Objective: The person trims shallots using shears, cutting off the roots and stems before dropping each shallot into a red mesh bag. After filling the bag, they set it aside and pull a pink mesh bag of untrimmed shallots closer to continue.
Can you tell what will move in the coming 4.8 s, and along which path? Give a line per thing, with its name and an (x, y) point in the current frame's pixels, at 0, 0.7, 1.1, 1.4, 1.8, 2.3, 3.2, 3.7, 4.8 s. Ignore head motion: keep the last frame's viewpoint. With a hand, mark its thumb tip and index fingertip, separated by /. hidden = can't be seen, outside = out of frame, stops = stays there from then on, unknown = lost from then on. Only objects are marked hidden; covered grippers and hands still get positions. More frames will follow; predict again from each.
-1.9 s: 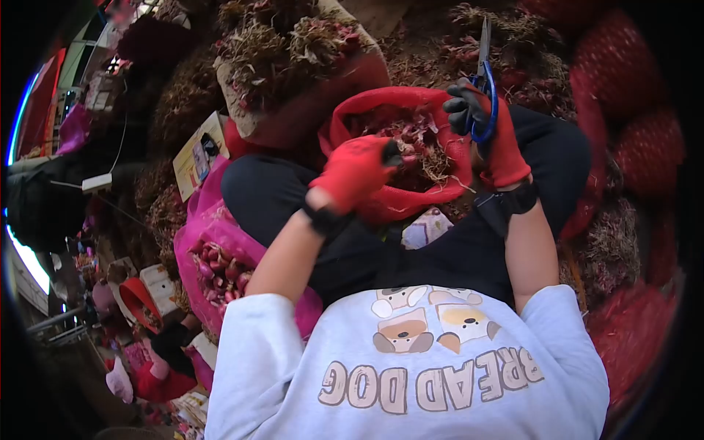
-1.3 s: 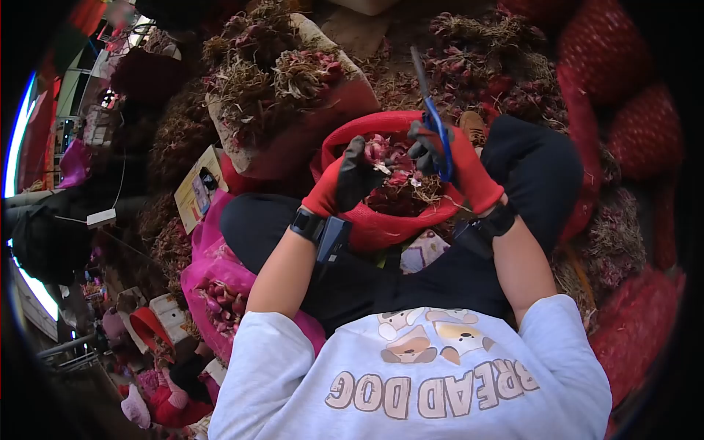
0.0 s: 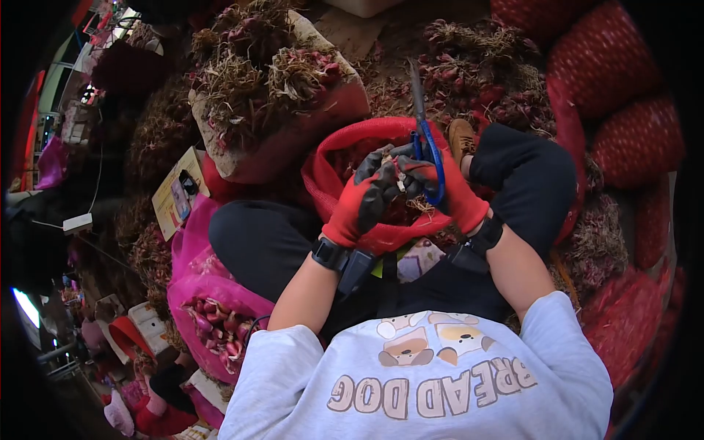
blue-handled shears: (424, 130) (414, 151) (414, 167) (409, 169) (409, 171) (402, 170) (390, 179) (392, 187) (402, 184)
shallot: (394, 165) (369, 158) (349, 150) (346, 149) (349, 158) (347, 149) (344, 160) (347, 164) (347, 158)
left hand: (393, 175)/(397, 153) (361, 161)/(375, 148) (319, 151)/(335, 146) (320, 142)/(345, 139) (335, 142)/(353, 160) (334, 142)/(350, 146) (332, 153)/(349, 158) (340, 155)/(351, 167) (323, 146)/(345, 144)
right hand: (407, 164)/(399, 154) (413, 168)/(414, 148) (419, 185)/(430, 170) (412, 189)/(424, 177) (415, 190)/(427, 166) (400, 196)/(423, 164) (391, 209)/(419, 180) (397, 201)/(413, 193) (406, 201)/(423, 189)

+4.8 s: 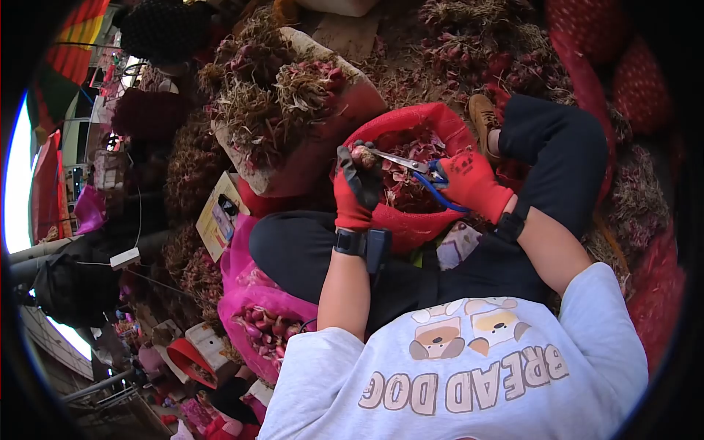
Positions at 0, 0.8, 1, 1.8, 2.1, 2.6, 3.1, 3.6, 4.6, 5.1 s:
blue-handled shears: (422, 172) (420, 172) (415, 171) (414, 177) (413, 176) (417, 177) (420, 133) (420, 134) (419, 130) (419, 123)
shallot: (363, 156) (365, 158) (358, 158) (360, 160) (358, 163) (361, 161) (412, 170) (405, 161) (406, 147) (402, 143)
left hand: (338, 149)/(359, 143) (341, 151)/(362, 146) (331, 151)/(349, 141) (341, 154)/(362, 149) (330, 154)/(357, 157) (336, 149)/(363, 152) (396, 156)/(398, 146) (400, 164)/(398, 152) (387, 162)/(396, 151) (392, 163)/(395, 143)
right hand: (429, 188)/(444, 172) (431, 188)/(433, 177) (422, 191)/(423, 181) (419, 194)/(437, 180) (420, 193)/(433, 177) (425, 192)/(434, 182) (422, 152)/(413, 152) (421, 143)/(409, 147) (415, 163)/(413, 150) (420, 150)/(414, 142)

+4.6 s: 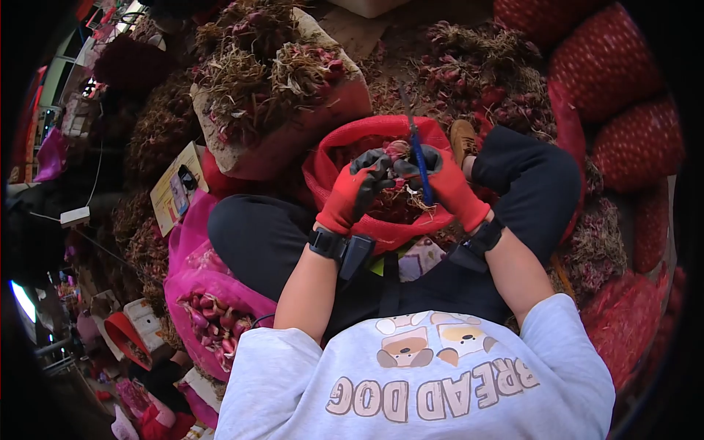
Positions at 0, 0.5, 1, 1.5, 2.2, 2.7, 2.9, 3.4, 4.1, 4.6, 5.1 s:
blue-handled shears: (415, 140) (418, 133) (426, 134) (423, 135) (425, 137) (402, 156) (393, 163) (414, 141) (406, 153) (412, 144) (400, 174)
shallot: (397, 153) (395, 149) (398, 152) (397, 152) (393, 150) (387, 160) (384, 162) (388, 170) (382, 160) (384, 152) (340, 145)
left hand: (376, 164)/(386, 155) (380, 166)/(386, 147) (383, 165)/(388, 154) (381, 163)/(385, 143) (387, 182)/(388, 152) (387, 168)/(398, 160) (393, 175)/(399, 166) (374, 158)/(401, 164) (389, 162)/(398, 162) (370, 153)/(381, 140) (356, 147)/(355, 133)
right hand: (404, 172)/(402, 158) (414, 159)/(408, 151) (420, 155)/(411, 148) (417, 162)/(410, 145) (411, 164)/(408, 145) (403, 183)/(409, 156) (402, 184)/(403, 159) (410, 168)/(403, 160) (402, 171)/(398, 153) (408, 161)/(404, 156) (410, 190)/(411, 180)

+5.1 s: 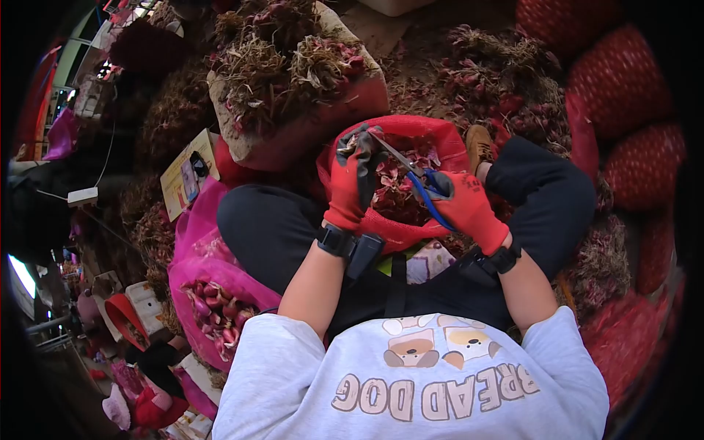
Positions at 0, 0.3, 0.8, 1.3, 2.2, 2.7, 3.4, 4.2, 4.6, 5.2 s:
blue-handled shears: (416, 176) (420, 177) (402, 177) (438, 142) (435, 132) (425, 137) (404, 155) (433, 146) (442, 134) (425, 148)
shallot: (357, 142) (351, 134) (355, 134) (342, 132) (401, 164) (403, 165) (404, 168) stops
left hand: (373, 145)/(374, 131) (352, 134)/(355, 123) (348, 136)/(358, 125) (330, 136)/(342, 123) (378, 150)/(398, 149) (411, 180)/(410, 151) (397, 161)/(415, 166) (394, 153)/(414, 151) (413, 178)/(418, 165) (407, 185)/(406, 160)
right hand: (425, 193)/(427, 182) (427, 193)/(428, 184) (414, 193)/(409, 188) (443, 155)/(421, 156) (432, 159)/(424, 148) (422, 171)/(418, 159) (406, 177)/(410, 163) (423, 156)/(421, 143) (429, 158)/(422, 152) (421, 164)/(418, 155)

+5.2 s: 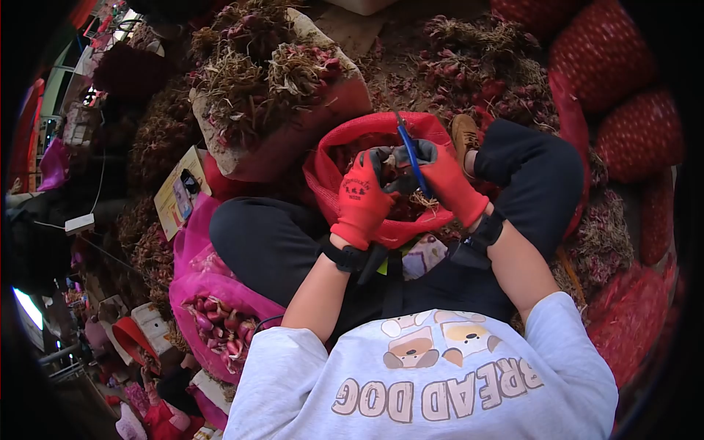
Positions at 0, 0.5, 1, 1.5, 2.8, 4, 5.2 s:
blue-handled shears: (406, 143) (436, 123) (432, 116) (414, 140) (402, 136) (394, 173) (413, 166)
shallot: (391, 165) (389, 160) (385, 161) (383, 156) (387, 160) (351, 153) (346, 139)
left hand: (392, 181)/(387, 157) (381, 162)/(384, 150) (385, 163)/(389, 149) (367, 153)/(374, 145) (382, 160)/(389, 156) (332, 141)/(350, 148) (355, 145)/(354, 123)
right hand: (403, 159)/(399, 150) (430, 140)/(414, 135) (423, 139)/(415, 131) (407, 150)/(403, 138) (389, 154)/(387, 152) (405, 188)/(416, 181) (411, 174)/(412, 171)

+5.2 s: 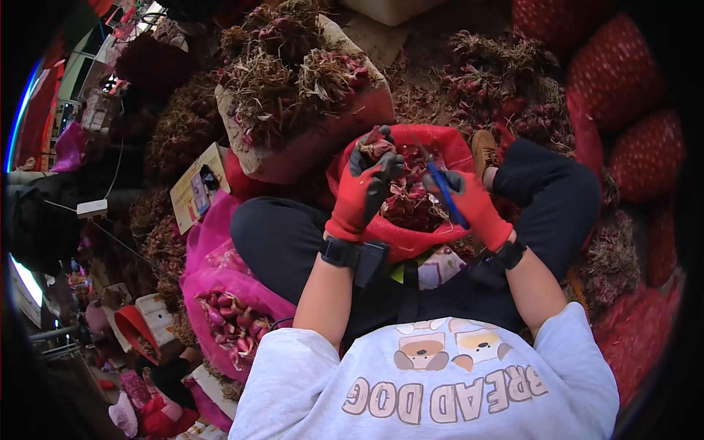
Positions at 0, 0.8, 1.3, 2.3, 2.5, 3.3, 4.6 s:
blue-handled shears: (437, 178) (442, 156) (452, 149) (481, 130) (471, 134) (437, 156) (441, 159)
shallot: (376, 147) (421, 179) (421, 172) (405, 161) (407, 160) (401, 156) (418, 182)
left hand: (385, 154)/(384, 132) (419, 201)/(422, 186) (416, 197)/(423, 174) (413, 178)/(410, 150) (404, 172)/(412, 155) (401, 173)/(402, 143) (412, 201)/(419, 180)
right hand: (434, 186)/(435, 183) (431, 177)/(430, 163) (435, 165)/(438, 152) (461, 159)/(455, 148) (458, 155)/(453, 142) (430, 176)/(431, 158) (428, 184)/(426, 169)

